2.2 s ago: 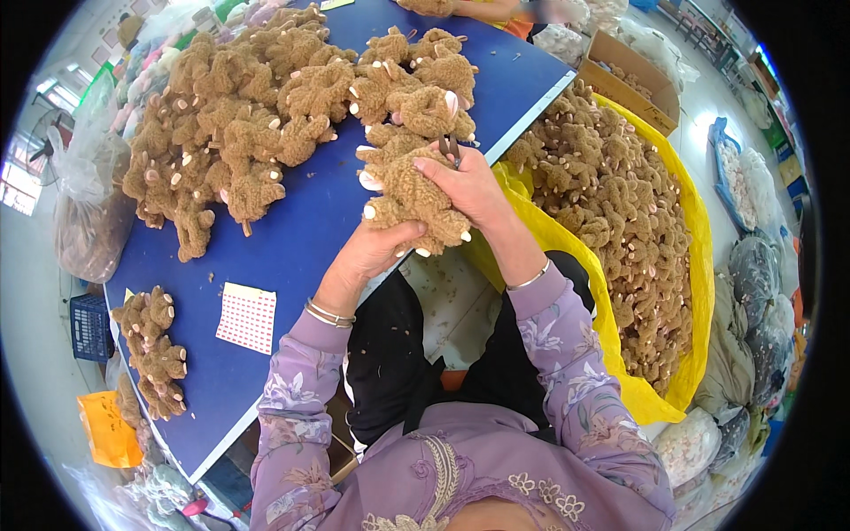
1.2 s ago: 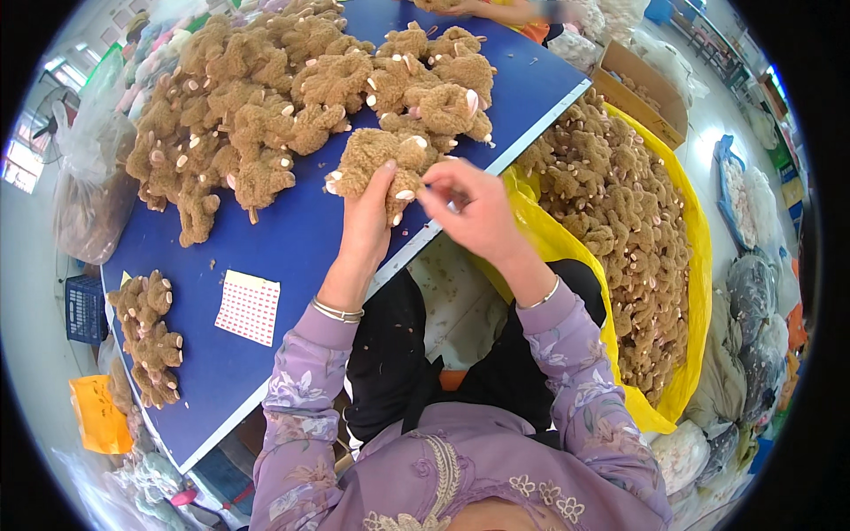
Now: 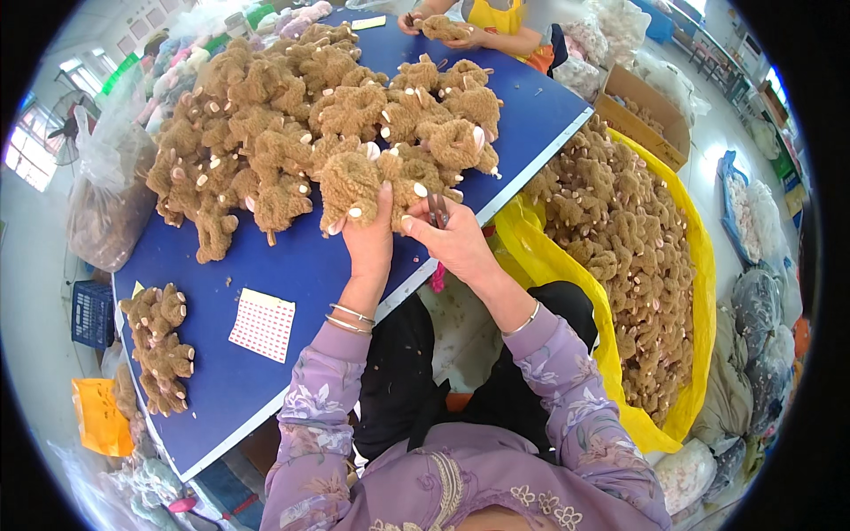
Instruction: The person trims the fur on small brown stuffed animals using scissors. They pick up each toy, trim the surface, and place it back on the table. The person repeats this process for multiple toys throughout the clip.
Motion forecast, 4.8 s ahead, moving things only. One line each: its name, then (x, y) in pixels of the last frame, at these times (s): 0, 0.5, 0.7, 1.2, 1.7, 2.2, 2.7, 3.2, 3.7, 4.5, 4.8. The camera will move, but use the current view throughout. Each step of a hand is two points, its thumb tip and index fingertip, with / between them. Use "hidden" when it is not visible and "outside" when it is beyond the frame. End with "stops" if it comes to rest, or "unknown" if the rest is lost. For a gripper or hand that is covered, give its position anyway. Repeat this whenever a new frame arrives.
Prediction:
brown plush toy: (361, 189) (369, 191) (361, 188) (361, 189) (371, 190) (365, 195) (380, 190) (375, 192) (415, 199) (432, 192) (429, 188)
small scissors with pink cord: (437, 211) (425, 218) (429, 220) (429, 217) (418, 231) (408, 248) (451, 210) (431, 240) (474, 200) (494, 187) (496, 183)
left hand: (387, 186)/(376, 178) (393, 191)/(382, 184) (385, 187)/(377, 179) (387, 187)/(379, 180) (396, 192)/(386, 188) (382, 192)/(374, 185) (399, 187)/(394, 173) (374, 184)/(374, 174) (416, 196)/(416, 183) (402, 190)/(410, 190) (388, 183)/(398, 184)
right hand: (407, 223)/(412, 223) (404, 228)/(411, 223) (406, 227)/(410, 215) (404, 221)/(417, 227) (410, 233)/(418, 220) (409, 254)/(419, 243) (424, 211)/(434, 203) (412, 240)/(432, 237) (448, 201)/(444, 195) (469, 188)/(464, 190) (469, 186)/(469, 188)

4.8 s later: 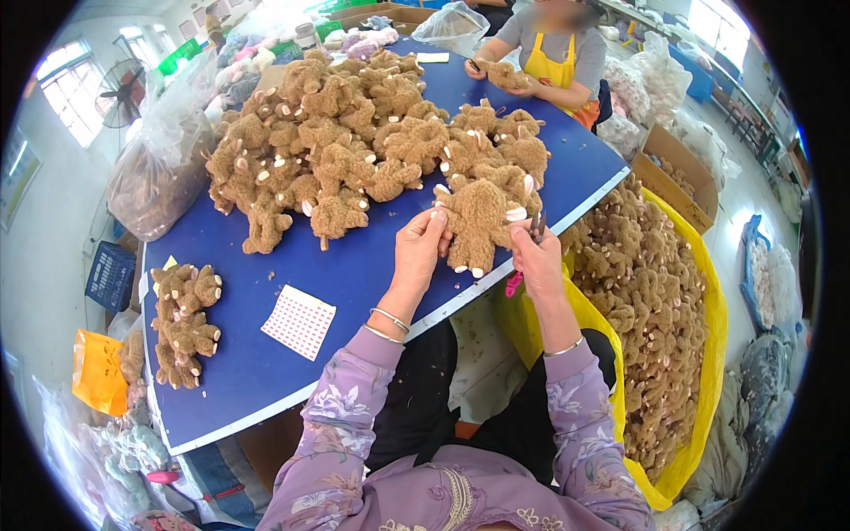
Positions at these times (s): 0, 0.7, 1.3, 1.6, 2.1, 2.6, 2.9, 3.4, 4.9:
brown plush toy: (478, 223) (469, 224) (491, 246) (490, 239) (489, 241) (488, 242) (490, 243) (497, 241) (442, 210)
small scissors with pink cord: (538, 227) (531, 228) (534, 232) (530, 234) (533, 231) (531, 233) (532, 233) (541, 225) (519, 228)
left hand: (442, 213)/(450, 215) (445, 218)/(448, 221) (467, 232)/(469, 233) (457, 226)/(456, 233) (457, 227)/(460, 232) (456, 232)/(459, 228) (458, 234)/(462, 231) (464, 235)/(464, 219) (449, 220)/(446, 203)
right hand: (514, 227)/(513, 228) (509, 230)/(509, 235) (502, 237)/(501, 224) (497, 239)/(503, 227) (499, 238)/(503, 226) (498, 238)/(500, 225) (499, 236)/(500, 222) (516, 223)/(509, 214) (487, 228)/(494, 223)

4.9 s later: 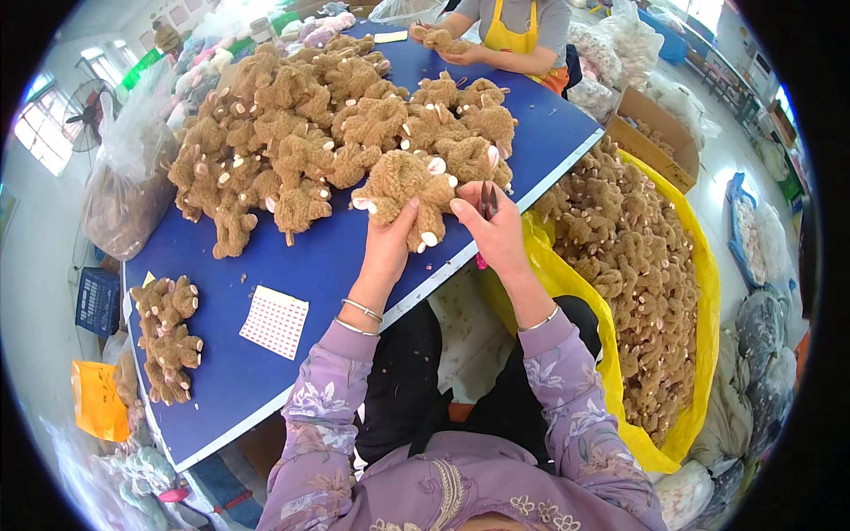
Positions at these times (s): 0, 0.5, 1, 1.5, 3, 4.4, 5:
brown plush toy: (405, 190) (605, 140) hidden hidden hidden hidden hidden
brown plush toy: (423, 179) (423, 179) (424, 187) (430, 205) (413, 207) (405, 201) (407, 199)
small scissors with pink cord: (487, 200) (569, 205) (500, 194) (474, 213) (468, 225) (466, 223) (460, 220)
left hand: (413, 200)/(409, 182) (401, 193)/(411, 192) (420, 198)/(413, 182) (426, 210)/(428, 196) (420, 210)/(420, 198) (408, 207)/(414, 194) (407, 200)/(412, 188)
right hand: (454, 204)/(461, 198) (612, 157)/(577, 141) (474, 197)/(479, 192) (446, 223)/(442, 209) (449, 228)/(448, 221) (446, 227)/(449, 208) (441, 225)/(450, 205)

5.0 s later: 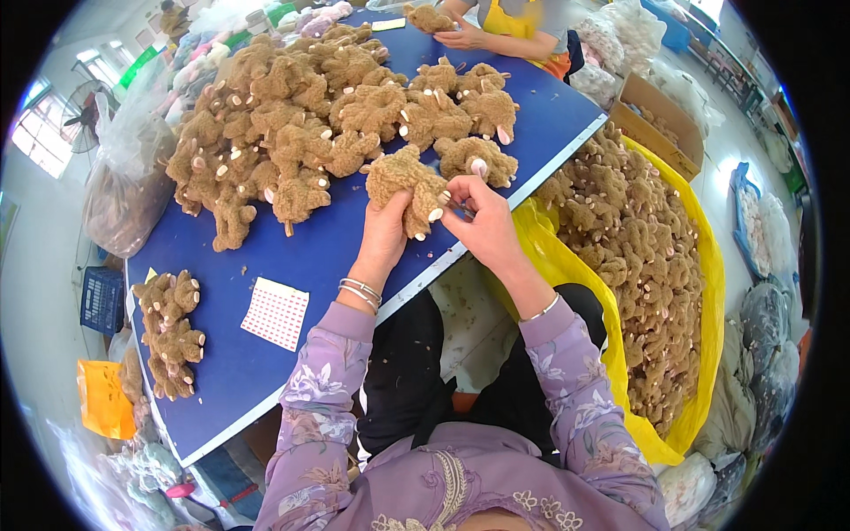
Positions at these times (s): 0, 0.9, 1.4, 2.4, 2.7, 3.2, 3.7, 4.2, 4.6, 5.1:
brown plush toy: (408, 186) (401, 177) (411, 179) (400, 176) (406, 177) (426, 184) (422, 193) (427, 198) (432, 201) (453, 219)
small scissors with pink cord: (462, 207) (477, 198) (467, 206) (495, 195) (482, 190) (493, 182) (478, 215) (508, 193) (489, 205) (508, 187)
left hand: (408, 187)/(413, 175) (399, 184)/(408, 174) (415, 193)/(415, 173) (402, 189)/(403, 176) (407, 190)/(410, 172) (426, 201)/(424, 182) (420, 186)/(422, 180) (417, 188)/(421, 175) (425, 192)/(428, 180) (443, 199)/(447, 189)
right hand: (443, 212)/(451, 192) (445, 208)/(454, 195) (441, 216)/(447, 205) (469, 195)/(474, 189) (458, 193)/(464, 191) (466, 186)/(466, 178) (464, 215)/(460, 204) (479, 204)/(485, 186) (462, 205)/(467, 188) (483, 187)/(484, 193)

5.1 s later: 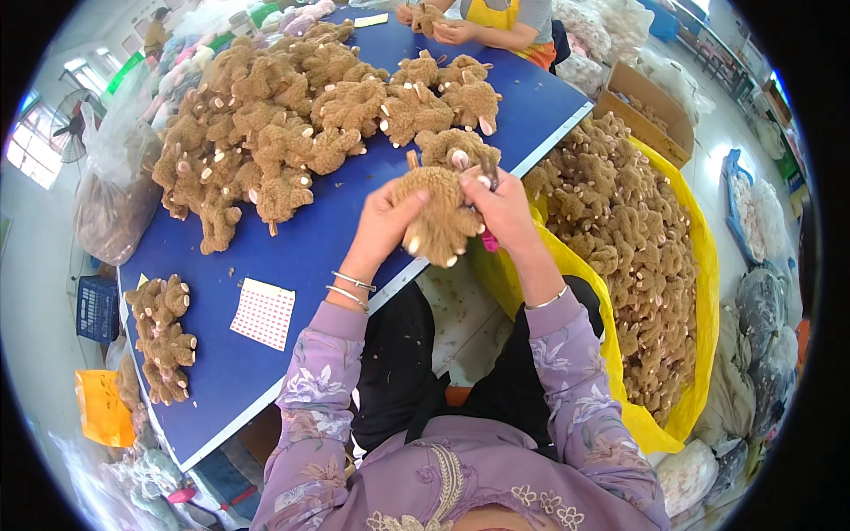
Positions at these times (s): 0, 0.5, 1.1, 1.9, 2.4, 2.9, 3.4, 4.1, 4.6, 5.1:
brown plush toy: (436, 212) (441, 191) (449, 193) (439, 185) (438, 189) (450, 206) (448, 210) (450, 208) (454, 204) (670, 262)
brown plush toy: (460, 150) (460, 150) (460, 150) (460, 150) (460, 150) (460, 150) (460, 150) (460, 150) (460, 150) (443, 160)
small scissors with pink cord: (490, 178) (478, 194) hidden hidden hidden hidden hidden hidden hidden (488, 167)
left hand: (424, 192)/(429, 182) (392, 169)/(404, 165) (405, 178)/(416, 198) (433, 203)/(434, 178) (428, 207)/(433, 180) (446, 222)/(454, 196) (442, 233)/(452, 202) (444, 228)/(454, 204) (440, 222)/(450, 197) (409, 181)/(422, 183)
right hand: (465, 179)/(466, 185) (447, 194)/(444, 170) (466, 178)/(457, 163) (455, 179)/(447, 174) (462, 181)/(458, 172) (464, 179)/(455, 164) (458, 184)/(451, 169) (460, 185)/(452, 167) (476, 172)/(474, 160) (468, 169)/(480, 149)

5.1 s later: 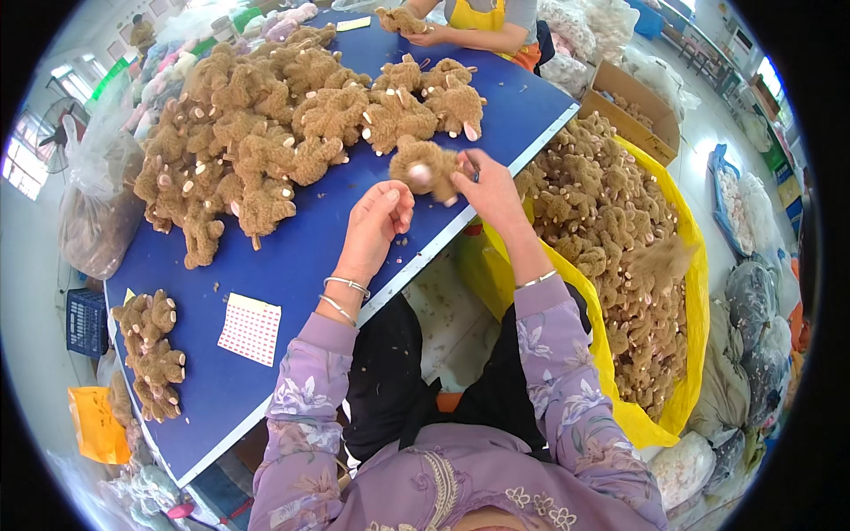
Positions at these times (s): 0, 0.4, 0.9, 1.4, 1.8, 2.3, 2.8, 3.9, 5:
brown plush toy: (428, 169) (410, 170) (408, 208) (385, 207) (394, 214) (413, 235) (396, 197) (384, 190) (380, 189)
small scissors with pink cord: (474, 173) (461, 182) (471, 179) (501, 167) (470, 173) (440, 211) (474, 184) (460, 191) (439, 225)
left hand: (393, 191)/(406, 191) (401, 190)/(398, 182) (391, 186)/(403, 190) (333, 180)/(354, 189) (338, 176)/(364, 192) (382, 187)/(395, 196) (407, 196)/(404, 182) (383, 191)/(384, 178) (384, 189)/(381, 182)
right hand: (453, 175)/(465, 154) (441, 191)/(451, 184) (444, 176)/(446, 180) (476, 167)/(469, 167) (441, 180)/(445, 190) (419, 219)/(402, 215) (448, 178)/(446, 189) (432, 196)/(438, 208) (431, 223)/(437, 213)

